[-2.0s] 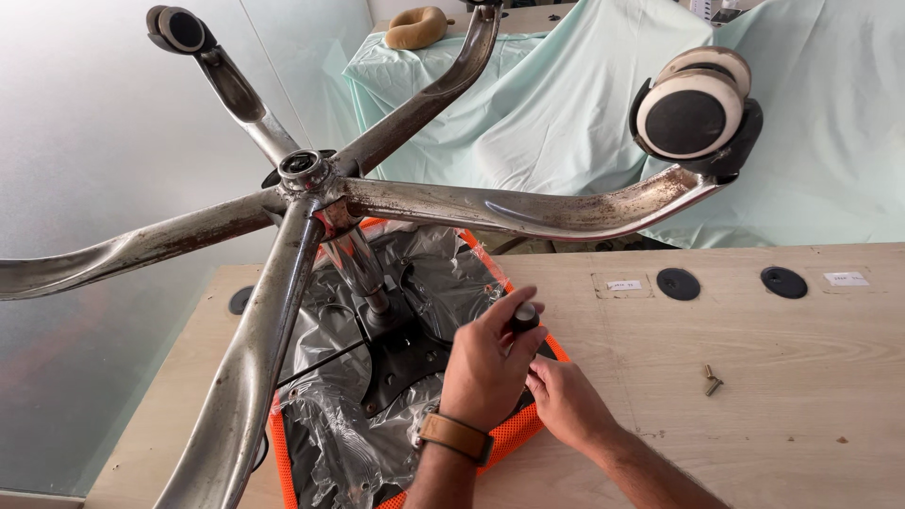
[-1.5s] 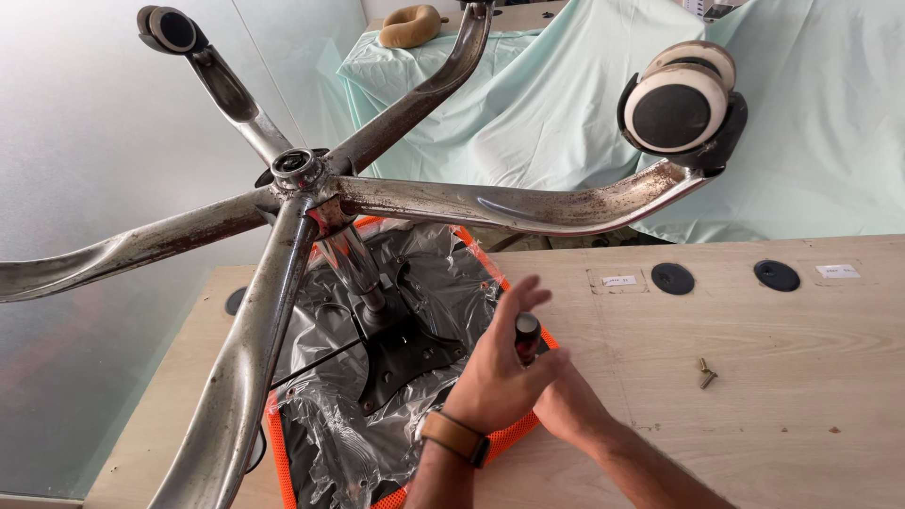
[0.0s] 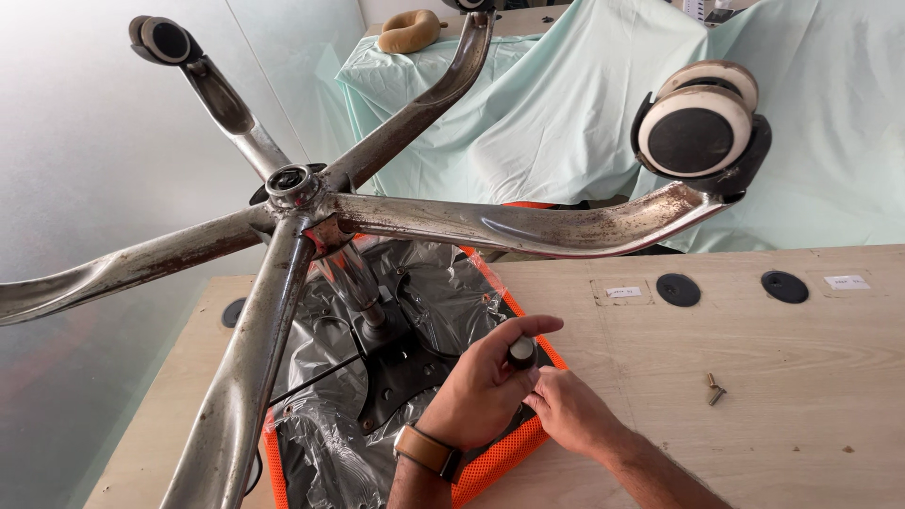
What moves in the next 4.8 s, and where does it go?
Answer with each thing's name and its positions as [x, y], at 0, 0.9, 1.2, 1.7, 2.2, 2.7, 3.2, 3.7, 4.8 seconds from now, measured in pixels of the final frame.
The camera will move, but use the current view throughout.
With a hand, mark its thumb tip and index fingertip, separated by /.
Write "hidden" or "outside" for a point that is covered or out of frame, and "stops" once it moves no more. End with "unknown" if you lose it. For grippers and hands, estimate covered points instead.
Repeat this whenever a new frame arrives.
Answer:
black and red screwdriver with silver cap: [520, 359] [491, 350] [521, 352] [498, 344] [473, 351] [467, 364] [466, 362] [466, 363] [505, 342]
left hand: [536, 375]/[557, 326] [529, 329]/[490, 343] [535, 360]/[538, 319] [511, 340]/[503, 306] [481, 343]/[472, 314] [480, 359]/[469, 330] [483, 360]/[466, 323] [482, 360]/[465, 324] [525, 345]/[510, 304]
right hand: [527, 394]/[533, 399] [519, 390]/[519, 377] [536, 389]/[538, 383] [533, 397]/[527, 384] [532, 392]/[525, 388] [534, 411]/[521, 397] [530, 378]/[527, 377] [525, 384]/[521, 378] [522, 393]/[524, 381]

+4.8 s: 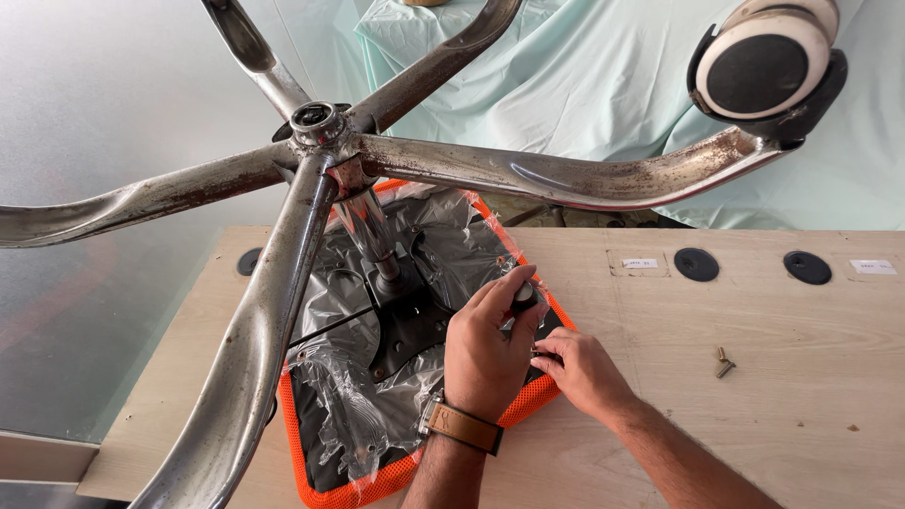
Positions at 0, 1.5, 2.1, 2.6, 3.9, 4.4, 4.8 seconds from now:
black and red screwdriver with silver cap: [523, 303] [536, 299] [539, 302] [546, 300] [539, 300] [535, 301] [534, 306]
left hand: [543, 306]/[531, 265] [551, 310]/[540, 267] [556, 307]/[544, 263] [544, 297]/[547, 249] [544, 306]/[543, 269] [534, 301]/[539, 259] [530, 295]/[533, 267]
right hand: [533, 361]/[535, 351] [535, 363]/[536, 356] [536, 362]/[538, 359] [537, 364]/[540, 362] [534, 349]/[529, 348] [534, 340]/[521, 324] [525, 347]/[520, 303]

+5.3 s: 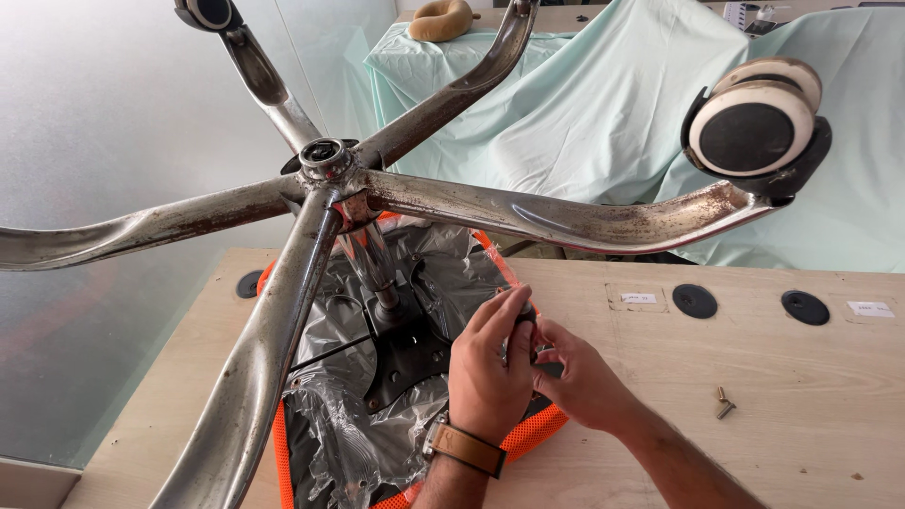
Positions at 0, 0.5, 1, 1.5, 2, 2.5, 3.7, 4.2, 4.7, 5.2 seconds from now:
black and red screwdriver with silver cap: [529, 325] [522, 324] [518, 331] [513, 335] [527, 328] [523, 327] [524, 333] [516, 329] stops
left hand: [524, 320]/[528, 286] [521, 324]/[514, 278] [509, 331]/[511, 281] [523, 335]/[519, 292] [517, 324]/[519, 288] [524, 334]/[524, 302] [516, 336]/[516, 314] [526, 331]/[504, 292] [535, 334]/[510, 289] [524, 325]/[517, 298]

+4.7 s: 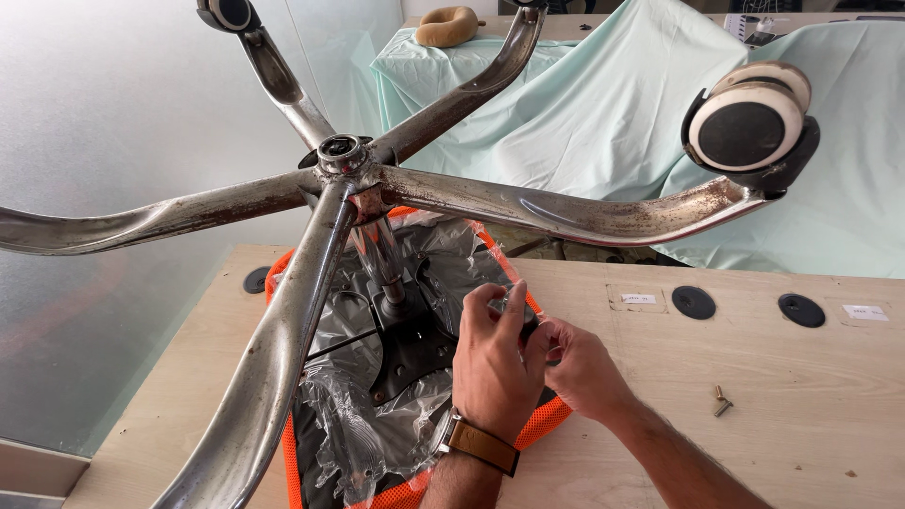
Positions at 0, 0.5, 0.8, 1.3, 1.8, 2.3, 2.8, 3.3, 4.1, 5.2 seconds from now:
black and red screwdriver with silver cap: [529, 328] [523, 324] [524, 323] [524, 324] [526, 326] [532, 339] [536, 335] [541, 329] [548, 338] [545, 329]
left hand: [542, 331]/[518, 287] [531, 322]/[525, 295] [521, 320]/[525, 291] [535, 318]/[528, 298] [539, 330]/[529, 303] [547, 334]/[543, 313] [545, 328]/[549, 308] [541, 321]/[540, 293] [551, 332]/[553, 307] [551, 334]/[557, 287]

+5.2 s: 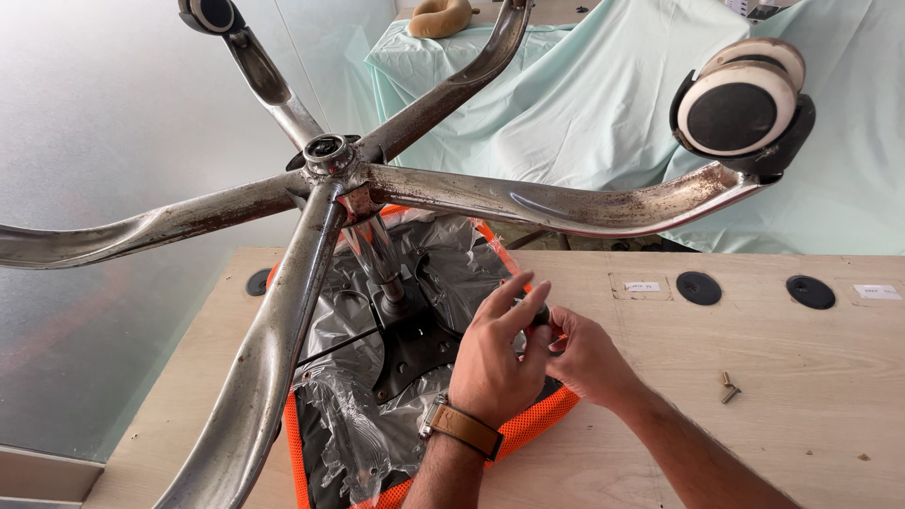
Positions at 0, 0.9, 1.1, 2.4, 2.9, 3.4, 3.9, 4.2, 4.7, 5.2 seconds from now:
black and red screwdriver with silver cap: [540, 322] [514, 322] [515, 330] [519, 335] [515, 334] [505, 332] [507, 330] [527, 322] [528, 322] [504, 337]
left hand: [543, 327]/[547, 280] [525, 329]/[516, 288] [511, 323]/[515, 292] [513, 333]/[519, 288] [532, 336]/[525, 294] [527, 326]/[516, 299] [529, 315]/[524, 299] [532, 309]/[530, 294] [535, 319]/[534, 291] [527, 324]/[500, 287]
right hand: [531, 349]/[532, 337] [524, 354]/[519, 319] [517, 358]/[504, 335] [521, 375]/[516, 347] [530, 385]/[535, 375] [536, 387]/[533, 369] [551, 385]/[535, 357] [542, 390]/[535, 362] [534, 383]/[536, 368] [534, 384]/[535, 373]

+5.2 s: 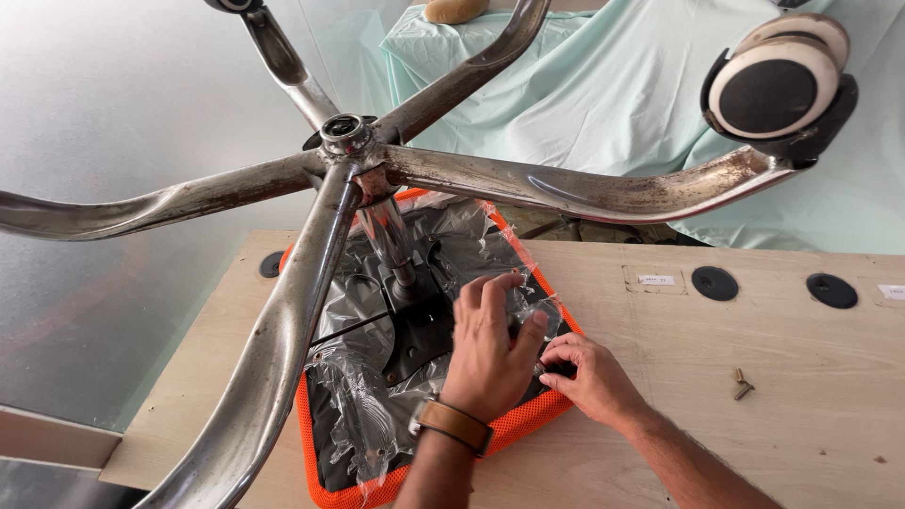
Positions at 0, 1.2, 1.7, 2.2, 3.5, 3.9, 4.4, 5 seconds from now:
black and red screwdriver with silver cap: [515, 329] [539, 329] [508, 339] [532, 331] [538, 311] [535, 332] [527, 326] [551, 331]
left hand: [539, 317]/[512, 279] [567, 317]/[545, 302] [533, 320]/[503, 341] [562, 316]/[546, 319] [553, 296]/[547, 280] [570, 314]/[533, 329] [548, 315]/[532, 306] [591, 332]/[562, 285]

